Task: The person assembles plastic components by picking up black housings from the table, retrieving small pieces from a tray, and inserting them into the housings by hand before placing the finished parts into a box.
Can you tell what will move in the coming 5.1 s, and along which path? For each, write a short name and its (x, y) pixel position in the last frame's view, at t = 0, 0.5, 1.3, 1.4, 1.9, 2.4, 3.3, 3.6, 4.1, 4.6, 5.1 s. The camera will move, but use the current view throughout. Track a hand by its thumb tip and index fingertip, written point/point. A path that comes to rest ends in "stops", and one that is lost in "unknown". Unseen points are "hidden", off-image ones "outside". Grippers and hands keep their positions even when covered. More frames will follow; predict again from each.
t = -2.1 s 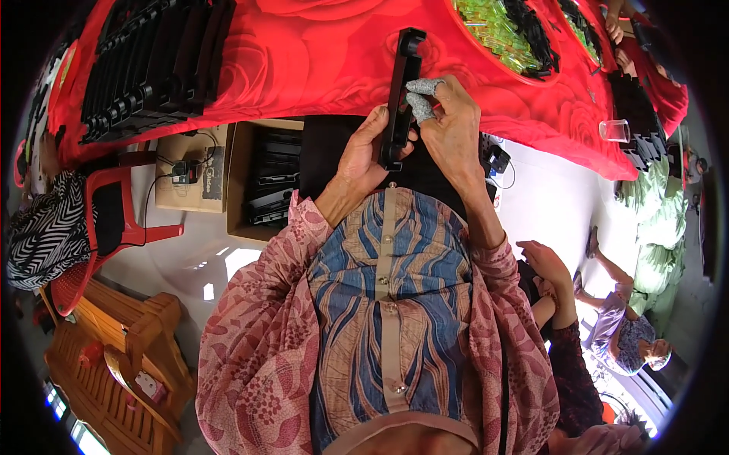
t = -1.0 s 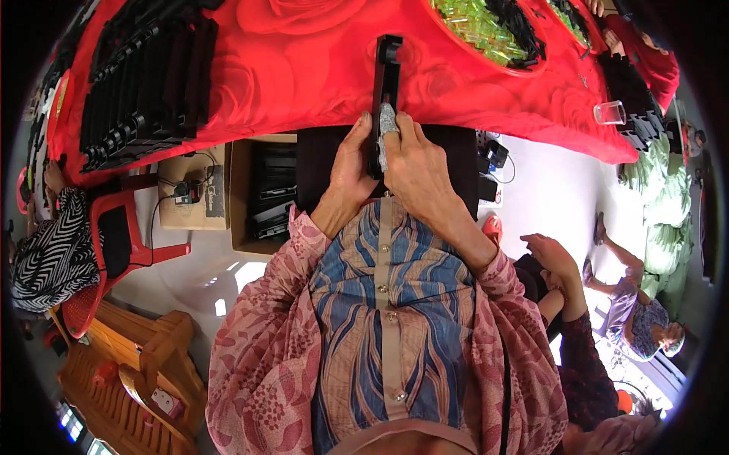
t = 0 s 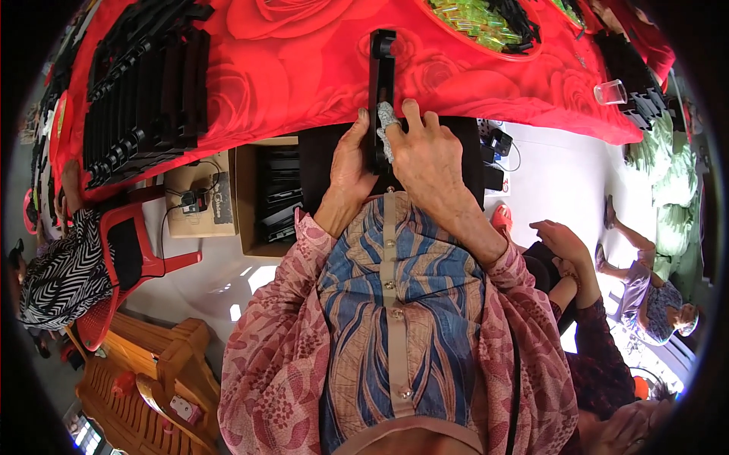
long black plastic housing: (380, 101) (377, 100) (371, 100) (371, 99) (364, 104) (365, 104) (373, 64) (371, 54) (348, 68) (361, 90) (370, 114)
small black plastic insert: hidden hidden hidden hidden hidden hidden (483, 27) (420, 70) (395, 102) (394, 123) hidden
left hand: (358, 112)/(382, 112) (356, 109)/(376, 109) (351, 110)/(372, 113) (351, 110)/(372, 114) (342, 112)/(372, 111) (342, 113)/(377, 113) (410, 110)/(396, 92) (415, 91)/(394, 77) (391, 115)/(370, 99) (372, 116)/(373, 111) (345, 113)/(375, 124)
right hand: (402, 148)/(402, 134) (396, 144)/(397, 131) (385, 153)/(386, 137) (384, 155)/(386, 137) (409, 123)/(412, 108) outside (500, 20)/(493, 8) (437, 64)/(432, 49) (413, 99)/(411, 82) (414, 115)/(416, 110) (395, 94)/(397, 94)

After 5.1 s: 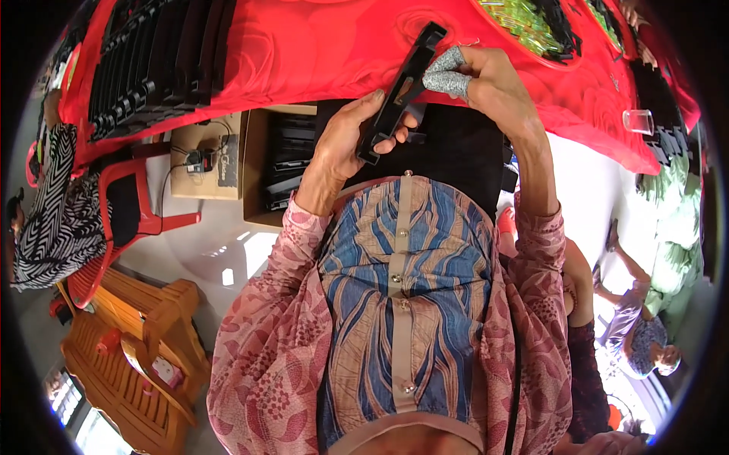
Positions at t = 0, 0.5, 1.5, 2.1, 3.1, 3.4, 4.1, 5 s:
long black plastic housing: (401, 93) (401, 97) (401, 97) (407, 78) stops
left hand: (375, 88)/(404, 105) (379, 91)/(405, 101) (378, 90)/(402, 101) (405, 101)/(404, 103) (391, 94)/(388, 104) (393, 95)/(388, 98) (394, 95)/(390, 107) (396, 88)/(397, 93)
right hand: (433, 77)/(434, 78) (440, 72)/(433, 77) (442, 78)/(442, 75) (440, 79)/(443, 75) (432, 84)/(436, 82) (433, 85)/(434, 78) (433, 90)/(425, 90) (429, 98)/(415, 96)

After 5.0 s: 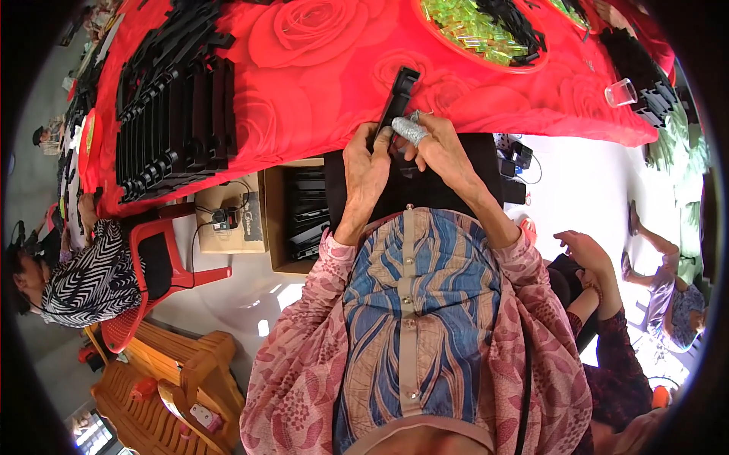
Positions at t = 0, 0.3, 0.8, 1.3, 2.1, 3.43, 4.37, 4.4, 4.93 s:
long black plastic housing: (391, 118) (382, 119) (384, 119) (385, 122) (397, 133) (396, 129) (388, 128) (388, 129) (386, 120)
left hand: (385, 130)/(387, 134) (382, 132)/(387, 138) (379, 131)/(379, 133) (385, 139)/(384, 129) (387, 143)/(400, 130) (384, 146)/(393, 130) (378, 141)/(390, 132) stops
right hand: (415, 134)/(403, 134) (403, 148)/(394, 133) (388, 146)/(388, 128) (397, 144)/(403, 120) (413, 145)/(409, 125) (400, 164)/(402, 144) (395, 166)/(398, 137) stops

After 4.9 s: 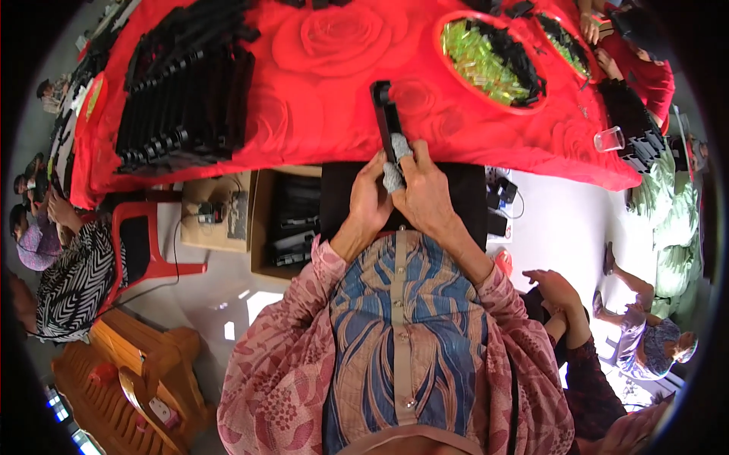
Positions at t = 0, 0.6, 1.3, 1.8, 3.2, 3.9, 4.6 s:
long black plastic housing: (392, 141) (392, 142) (390, 141) (383, 142) (368, 141) (363, 140) (330, 141)
left hand: (380, 156)/(394, 148) (380, 162)/(391, 148) (375, 161)/(386, 148) (369, 162)/(383, 151) (350, 146)/(374, 133) (345, 156)/(371, 141) (304, 139)/(334, 120)
right hand: (399, 186)/(402, 158) (397, 179)/(401, 152) (387, 164)/(397, 145) (387, 175)/(393, 148) (412, 174)/(412, 159) (384, 198)/(381, 164) (375, 214)/(373, 187)

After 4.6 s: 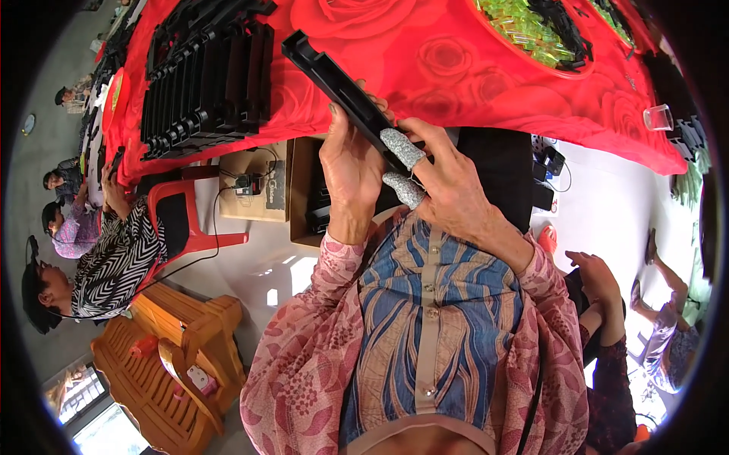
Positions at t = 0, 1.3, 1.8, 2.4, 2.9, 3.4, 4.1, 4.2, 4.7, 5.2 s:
long black plastic housing: (355, 107) (368, 105) (405, 122) (417, 120) (424, 114) (435, 124) (418, 105) (425, 106) (436, 111) (432, 152)
left hand: (325, 107)/(359, 85) (347, 112)/(378, 95) (388, 123)/(401, 126) (411, 149)/(403, 117) (418, 144)/(406, 114) (421, 152)/(413, 120) (417, 132)/(408, 98) (418, 135)/(408, 96) (437, 156)/(445, 108) (404, 143)/(432, 130)
right hand: (408, 184)/(405, 155) (404, 182)/(404, 156) (427, 152)/(431, 134) (439, 151)/(435, 130) (433, 142)/(435, 135) (441, 141)/(442, 134) (430, 129)/(437, 117) (429, 132)/(431, 124) (445, 137)/(442, 126) (457, 177)/(451, 152)

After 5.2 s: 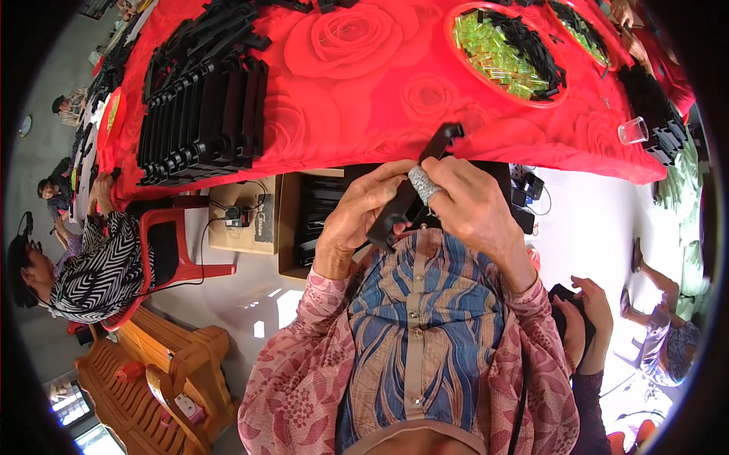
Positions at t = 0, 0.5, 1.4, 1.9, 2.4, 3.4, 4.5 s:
long black plastic housing: (415, 188) (394, 152) (413, 152) (426, 165) (424, 167) (389, 154) (424, 159)
left hand: (389, 180)/(414, 166) (371, 168)/(394, 148) (397, 174)/(405, 156) (410, 181)/(419, 165) (409, 173)/(421, 162) (374, 159)/(399, 149) (437, 186)/(426, 162)
right hand: (438, 209)/(432, 187) (457, 166)/(464, 148) (434, 176)/(422, 152) (436, 169)/(430, 151) (438, 168)/(430, 145) (452, 151)/(450, 136) (439, 168)/(432, 146)

